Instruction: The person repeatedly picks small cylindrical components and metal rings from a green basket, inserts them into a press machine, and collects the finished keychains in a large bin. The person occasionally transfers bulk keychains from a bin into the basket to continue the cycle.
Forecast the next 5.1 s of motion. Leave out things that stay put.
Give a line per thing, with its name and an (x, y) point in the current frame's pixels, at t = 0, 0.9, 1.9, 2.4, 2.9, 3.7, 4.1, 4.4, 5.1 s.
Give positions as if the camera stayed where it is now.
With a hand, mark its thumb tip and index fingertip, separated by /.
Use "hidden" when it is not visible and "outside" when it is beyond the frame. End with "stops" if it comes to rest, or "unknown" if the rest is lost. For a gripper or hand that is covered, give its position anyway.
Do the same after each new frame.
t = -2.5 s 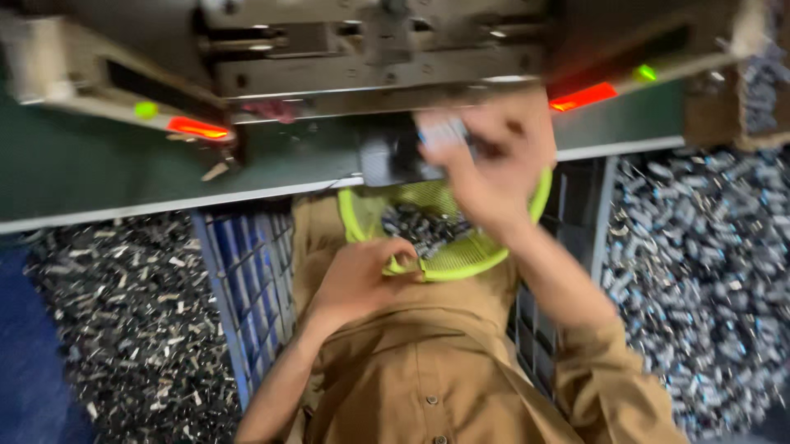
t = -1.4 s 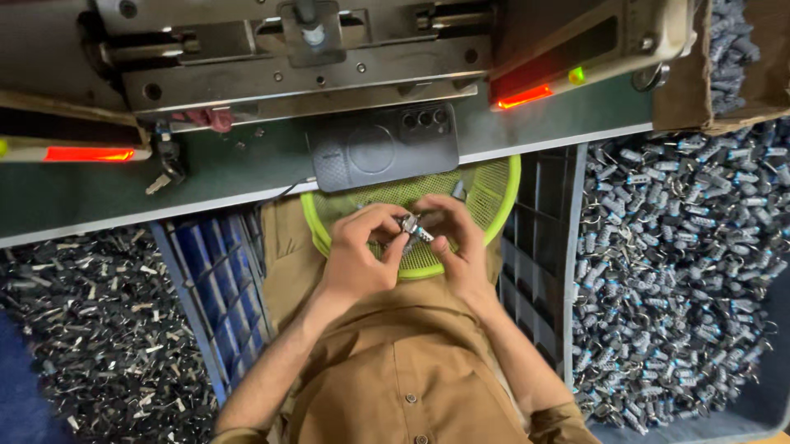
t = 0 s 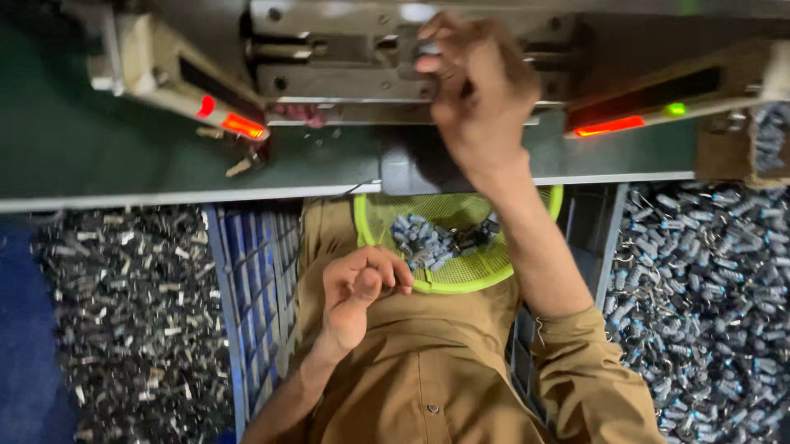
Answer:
grey lock cylinder with blue cap: hidden (434, 245) (398, 55) (399, 54) (399, 54) hidden hidden hidden hidden
grey lock cylinder with blue cap: hidden hidden hidden hidden (471, 252) (470, 170) (434, 271) (675, 194) hidden
black-headed key: hidden hidden hidden hidden (458, 266) (386, 282) (389, 272) (392, 266) hidden
left hand: (367, 277)/(389, 283) (419, 257)/(410, 243) (456, 256)/(455, 249) (480, 235)/(494, 227) (446, 263)/(460, 254) (388, 280)/(383, 259) (415, 271)/(426, 253) (414, 263)/(412, 249) (422, 268)/(410, 245)
right hand: (437, 43)/(429, 32) (436, 248)/(455, 236) (418, 79)/(406, 52) (503, 219)/(504, 216) (472, 257)/(479, 244) (458, 185)/(495, 159) (443, 258)/(441, 252) (673, 187)/(689, 200) (442, 265)/(436, 257)

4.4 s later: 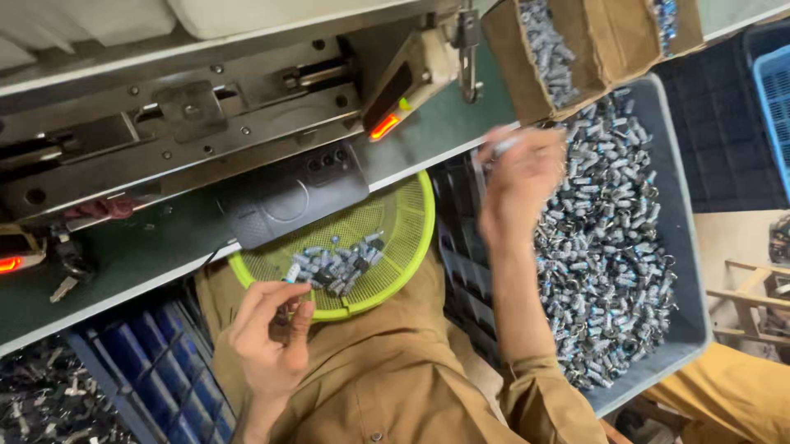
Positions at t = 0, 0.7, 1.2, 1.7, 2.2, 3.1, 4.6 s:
green mesh basket: (336, 244) (336, 244) (336, 244) (336, 244) (336, 244) (309, 233) (327, 248)
grey lock cylinder with blue cap: hidden (334, 278) (344, 274) (282, 77) (253, 77) (198, 77) hidden
left hand: (311, 296)/(303, 283) (316, 299)/(294, 282) (304, 322)/(300, 302) (333, 305)/(327, 293) (320, 279)/(318, 268) (346, 308)/(348, 298) (325, 277)/(324, 274)
right hand: (499, 141)/(516, 147) (347, 283)/(336, 279) (331, 278)/(342, 263) (258, 101)/(260, 95) unknown

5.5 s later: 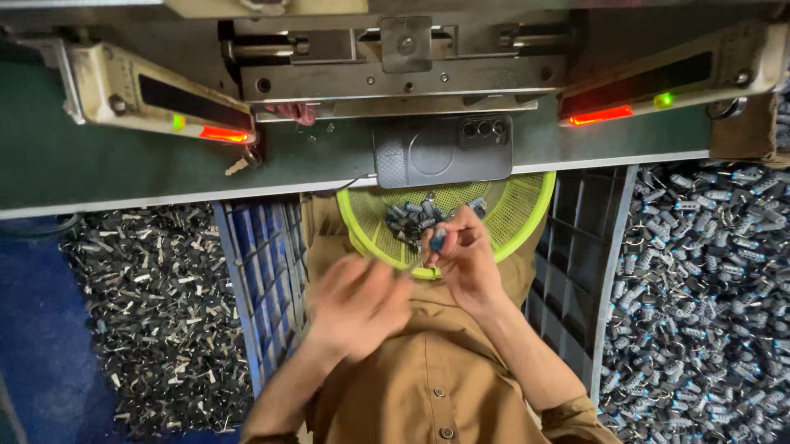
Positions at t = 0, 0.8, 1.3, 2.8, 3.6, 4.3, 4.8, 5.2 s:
grey lock cylinder with blue cap: (437, 242) (480, 207) (522, 247) (455, 245) (410, 40) (400, 46) (400, 46) hidden
left hand: (398, 288)/(403, 275) (428, 240)/(424, 233) (473, 231)/(475, 220) (437, 259)/(432, 245) (415, 247)/(422, 239) (413, 242)/(408, 230) (415, 261)/(412, 255) (411, 268)/(400, 254)
right hand: (440, 236)/(449, 230) (471, 240)/(490, 235) (534, 249)/(537, 245) (465, 246)/(484, 245) (448, 24)/(447, 16) (444, 222)/(447, 217) (436, 257)/(448, 234) (443, 254)/(444, 239)

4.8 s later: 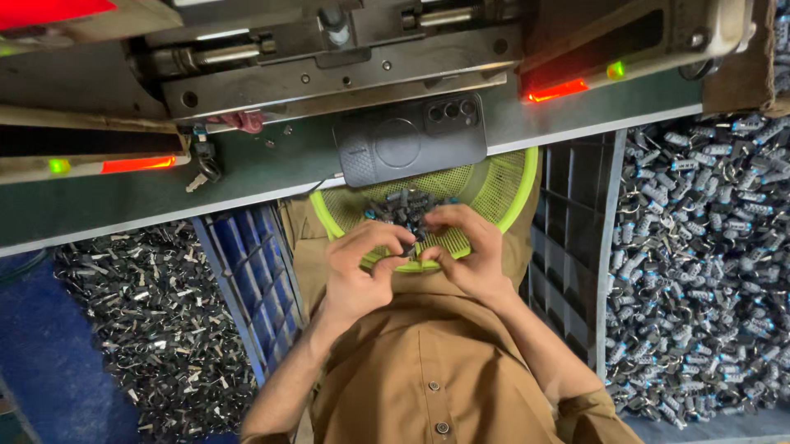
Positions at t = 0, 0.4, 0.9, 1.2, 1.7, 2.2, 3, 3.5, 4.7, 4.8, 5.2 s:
grey lock cylinder with blue cap: (416, 233) (418, 242) (421, 243) (435, 217) (388, 140) (452, 246) hidden hidden hidden hidden hidden
grey lock cylinder with blue cap: hidden hidden hidden hidden hidden hidden hidden hidden (422, 220) (433, 200) (376, 38)
black-headed key: (406, 249) (395, 255) (387, 257) hidden hidden hidden (390, 276) (398, 271) (380, 243) hidden hidden
left hand: (399, 254)/(394, 249) (389, 265)/(378, 251) (403, 251)/(397, 246) (367, 261)/(365, 258) (379, 276)/(366, 263) (412, 253)/(431, 229) (422, 266)/(419, 256) (428, 262)/(426, 252) (388, 249)/(381, 243) (275, 340)/(284, 327) (393, 236)/(385, 225)
right hand: (422, 246)/(431, 222) (425, 244)/(426, 228) (426, 246)/(443, 234) (432, 217)/(449, 198) (371, 143)/(408, 114) (461, 246)/(461, 237) outside outside (420, 219)/(439, 203) (427, 196)/(437, 189) (401, 39)/(375, 33)

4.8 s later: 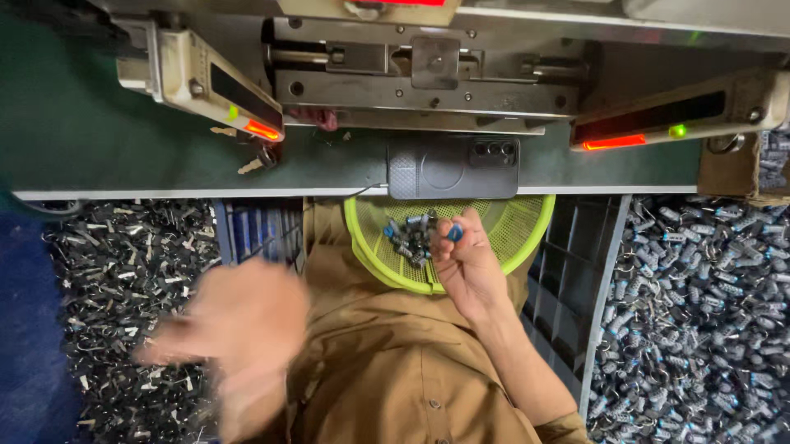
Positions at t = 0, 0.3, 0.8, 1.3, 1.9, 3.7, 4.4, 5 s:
grey lock cylinder with blue cap: (454, 232) (455, 82) (426, 67) (426, 67) hidden hidden hidden hidden
grey lock cylinder with blue cap: hidden hidden hidden (433, 251) (432, 271) (380, 31) (392, 63) (392, 63)
left hand: (314, 327)/(322, 317) (411, 259)/(404, 247) (450, 240)/(448, 241) (424, 246)/(438, 244) (454, 278)/(452, 258) (413, 215)/(404, 207) (411, 217)/(414, 194) (423, 223)/(420, 206)
right hand: (453, 226)/(462, 222) (478, 87)/(467, 77) (481, 122)/(465, 108) (440, 257)/(446, 238) (446, 276)/(459, 256) (426, 65)/(434, 55) (428, 214)/(428, 188) (478, 264)/(479, 247)

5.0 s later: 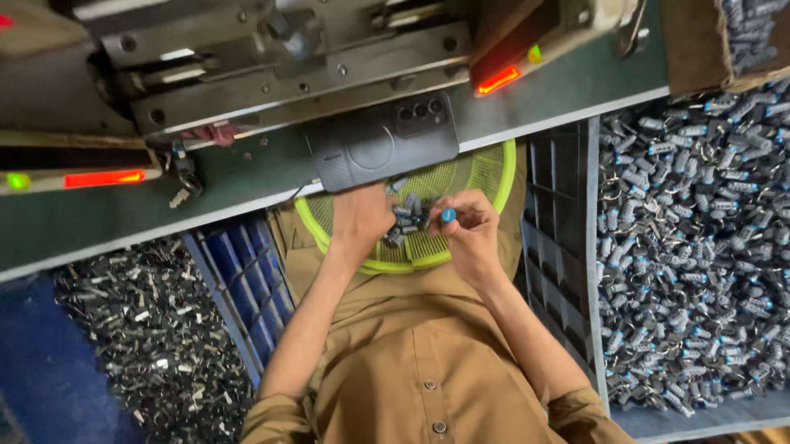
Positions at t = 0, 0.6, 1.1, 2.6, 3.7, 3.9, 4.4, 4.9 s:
grey lock cylinder with blue cap: (447, 216) (346, 117) (285, 32) hidden hidden hidden hidden hidden
grey lock cylinder with blue cap: hidden hidden (352, 236) (504, 202) hidden hidden hidden hidden
handful of lock cylinders and keys: (410, 217) (410, 217) (410, 217) (410, 217) (409, 214) (404, 215) (407, 244) (386, 242)
left hand: (394, 197)/(386, 180) (403, 207)/(404, 189) (365, 246)/(360, 231) (389, 220)/(387, 206) (363, 220)/(369, 200) (381, 229)/(389, 208) (392, 262)/(389, 241) (371, 246)/(374, 234)
right hand: (452, 225)/(451, 208) (359, 124)/(382, 102) (353, 78)/(328, 77) (523, 203)/(508, 208) (443, 227)/(438, 190) (424, 232)/(411, 193) (411, 281)/(397, 221) (379, 281)/(383, 255)

